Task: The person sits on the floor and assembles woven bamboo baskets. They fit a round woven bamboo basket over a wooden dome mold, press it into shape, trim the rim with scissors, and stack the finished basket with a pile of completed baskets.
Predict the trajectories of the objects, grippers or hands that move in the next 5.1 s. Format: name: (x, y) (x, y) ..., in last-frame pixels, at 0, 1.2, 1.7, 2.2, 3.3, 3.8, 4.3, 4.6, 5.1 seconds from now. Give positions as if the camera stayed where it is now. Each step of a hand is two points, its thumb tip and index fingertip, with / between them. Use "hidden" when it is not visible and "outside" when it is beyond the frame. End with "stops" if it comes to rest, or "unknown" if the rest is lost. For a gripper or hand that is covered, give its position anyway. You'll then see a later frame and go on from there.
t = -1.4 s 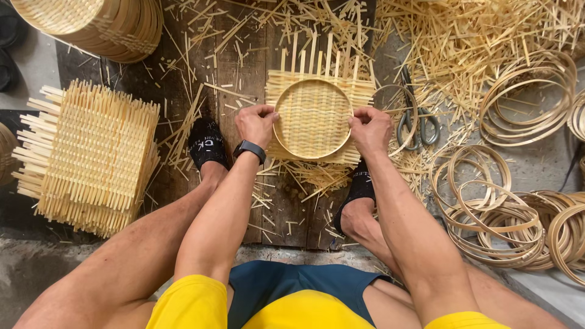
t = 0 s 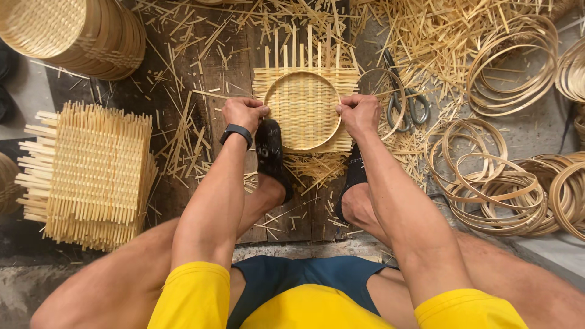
woven bamboo mat: (305, 108) (319, 86) (316, 89) (318, 95) (336, 91) (337, 79) (332, 80) stops
bamboo hoop: (303, 111) (310, 78) (315, 73) (320, 85) hidden hidden hidden hidden hidden
round wooden mold: hidden hidden hidden hidden (347, 89) (344, 69) (338, 73) stops
large scissors: (401, 93) (401, 93) (401, 93) (401, 93) (401, 93) (406, 81) (424, 91) (366, 99) (393, 109)
left hand: (266, 107)/(262, 104) (304, 41)/(305, 39) (314, 37)/(310, 40) (321, 42)/(317, 46) (362, 102)/(339, 64) (360, 90)/(355, 51) (348, 96)/(342, 54) (347, 101)/(341, 55) (354, 94)/(335, 53)
right hand: (339, 106)/(343, 101) (286, 114)/(281, 81) (317, 35)/(317, 32) (375, 26)/(365, 29) (427, 108)/(437, 100) (416, 97)/(429, 78) (409, 83)/(411, 85) (367, 99)/(372, 104) (396, 103)/(409, 99)

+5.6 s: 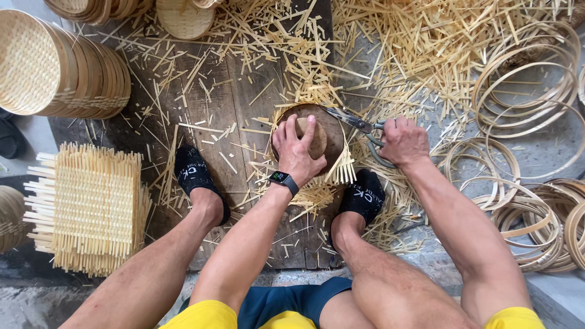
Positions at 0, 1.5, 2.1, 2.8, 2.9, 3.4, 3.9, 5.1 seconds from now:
large scissors: (367, 129) (361, 125) (357, 126) (357, 125) (353, 124) (352, 122) (351, 121) (409, 98)
left hand: (322, 158)/(314, 115) (316, 169)/(313, 119) (318, 169)/(315, 122) (312, 173)/(327, 131) (310, 175)/(329, 135) (316, 170)/(318, 124) (305, 177)/(326, 139) (289, 104)/(283, 108)
right hand: (388, 130)/(394, 131) (365, 136)/(387, 123) (375, 128)/(383, 125) (364, 135)/(386, 123) (371, 132)/(381, 125) (369, 132)/(378, 122) (371, 124)/(377, 116) (338, 133)/(343, 123)

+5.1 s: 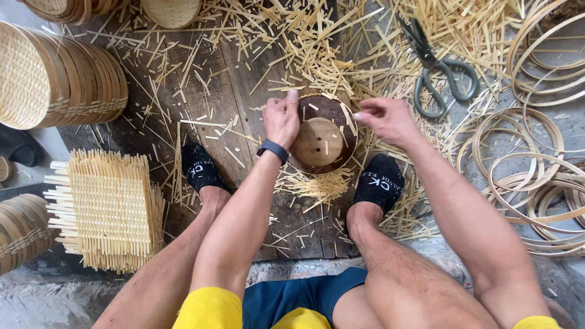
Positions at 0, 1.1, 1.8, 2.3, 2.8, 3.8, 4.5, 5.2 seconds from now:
woven bamboo mat: (319, 133) (328, 143) (332, 132) (340, 125) (281, 124) (86, 28) outside outside
bamboo hoop: (319, 133) (328, 143) (332, 131) (342, 126) (282, 123) (91, 27) outside (1, 48)
round wooden mold: (319, 135) (328, 144) (332, 132) (346, 130) (382, 143) (356, 147) (355, 137) (348, 134)
left hand: (296, 88)/(291, 93) (296, 136)/(292, 136) (317, 162)/(317, 160) (323, 155)/(312, 129) (234, 110)/(255, 111) (95, 88)/(112, 83) (23, 92)/(26, 79) (37, 95)/(44, 77)
right hand: (354, 117)/(358, 105) (358, 147)/(361, 147) (359, 152)/(361, 149) (345, 146)/(339, 137) (409, 157)/(380, 136) (373, 161)/(359, 138) (372, 148)/(359, 131) (364, 143)/(351, 126)

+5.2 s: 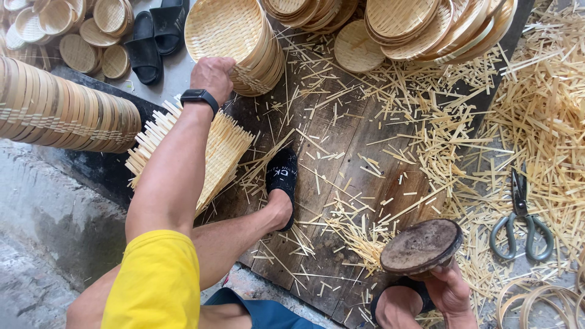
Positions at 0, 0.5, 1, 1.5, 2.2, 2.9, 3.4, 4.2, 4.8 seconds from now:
woven bamboo mat: (224, 29) (216, 45) stops
round wooden mold: (421, 247) (414, 202) (399, 205) hidden hidden hidden hidden hidden hidden
woven bamboo mat: (194, 154) (189, 154) (164, 154) (408, 222) (392, 223) (396, 226) stops
left hand: (221, 71)/(235, 63) (233, 179)/(205, 143) (196, 141)/(193, 140) (390, 272)/(407, 254) (355, 209)/(343, 183) (381, 207)/(381, 197) (472, 303)/(472, 317) (424, 233)/(431, 259) (415, 247)/(383, 260)
right hand: (439, 267)/(429, 243) (419, 226)/(423, 207) (421, 243)/(409, 248) (437, 240)/(442, 229) (457, 248)/(474, 244) outside outside outside/(527, 325) (535, 295)/outside

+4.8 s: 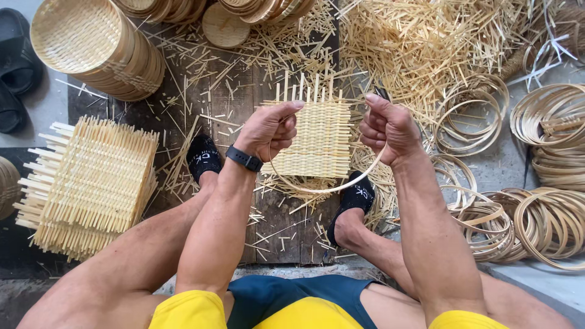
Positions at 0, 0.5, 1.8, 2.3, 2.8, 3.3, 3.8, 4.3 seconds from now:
woven bamboo mat: (309, 135) (309, 135) (309, 135) (309, 135) (316, 123) (308, 123) (307, 131) (310, 133)
bamboo hoop: (325, 155) (309, 129) (304, 138) (306, 137) (311, 128) (308, 122) (307, 132) hidden
left hand: (300, 101)/(285, 121) (274, 112)/(271, 109) (273, 132)/(269, 129) (275, 129)/(271, 124) (308, 97)/(308, 96) (308, 89)/(308, 92) (314, 115)/(307, 100) (295, 166)/(305, 160)
right hand: (371, 94)/(389, 118) (346, 122)/(347, 119) (336, 134)/(339, 129) (334, 131)/(341, 126) (286, 164)/(289, 125) (312, 96)/(311, 97) (378, 67)/(367, 72) (400, 136)/(404, 132)

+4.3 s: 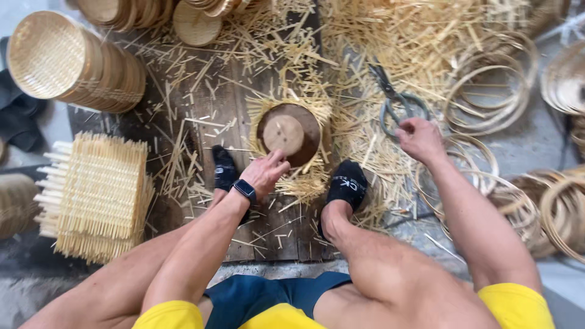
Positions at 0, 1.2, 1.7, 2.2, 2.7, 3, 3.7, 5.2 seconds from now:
large scissors: (395, 101) (342, 124) (347, 123) (351, 120) (346, 124) (341, 122) (335, 116) (341, 119)
left hand: (276, 172)/(285, 165) (311, 137)/(282, 104) (300, 152)/(299, 109) (310, 147)/(287, 105) (308, 141)/(283, 102) (301, 150)/(293, 106) (305, 148)/(293, 106) (290, 152)/(298, 112)
right hand: (395, 128)/(401, 122) (346, 125)/(363, 120) (356, 116)/(365, 115) (358, 116)/(372, 118) (354, 119)/(367, 119) (348, 116)/(362, 115) (340, 120)/(355, 108) (352, 115)/(362, 115)

